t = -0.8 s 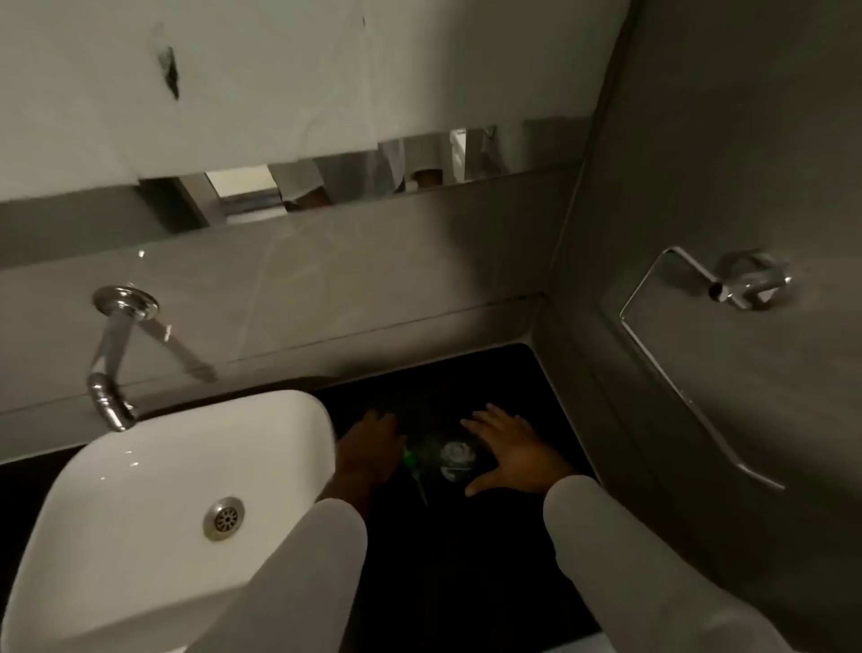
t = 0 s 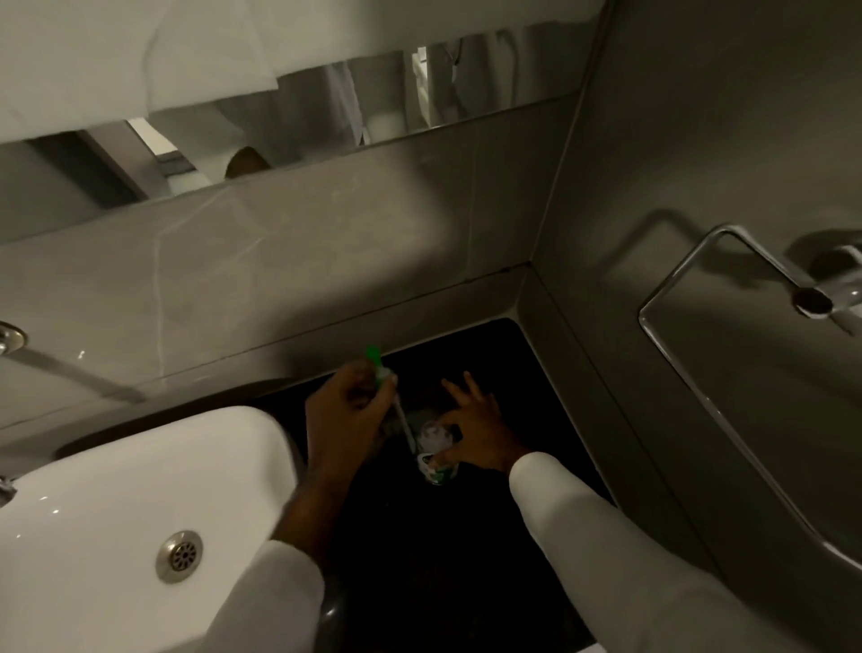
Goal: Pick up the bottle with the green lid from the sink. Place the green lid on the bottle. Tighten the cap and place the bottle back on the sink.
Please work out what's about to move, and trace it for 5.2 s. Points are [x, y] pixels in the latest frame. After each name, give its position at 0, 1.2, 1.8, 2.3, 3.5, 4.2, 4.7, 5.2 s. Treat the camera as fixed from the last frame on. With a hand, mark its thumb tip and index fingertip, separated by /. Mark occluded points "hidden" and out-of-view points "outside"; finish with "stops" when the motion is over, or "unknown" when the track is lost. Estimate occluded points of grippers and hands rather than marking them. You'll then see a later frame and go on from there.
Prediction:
green pump lid with dip tube: [382, 374] [430, 415] [428, 417] [429, 423] [434, 421] [427, 423] [431, 437] hidden
left hand: [390, 380]/[384, 374] [431, 430]/[432, 412] [431, 441]/[419, 398] [431, 441]/[415, 399] [437, 440]/[439, 416] [436, 446]/[433, 409] [433, 415]/[425, 413] [452, 449]/[433, 458]
right hand: [432, 460]/[434, 434] [430, 455]/[439, 403] [429, 455]/[443, 407] [432, 456]/[438, 409] [433, 458]/[435, 424] [429, 461]/[433, 432] [429, 466]/[429, 431] [433, 481]/[431, 436]

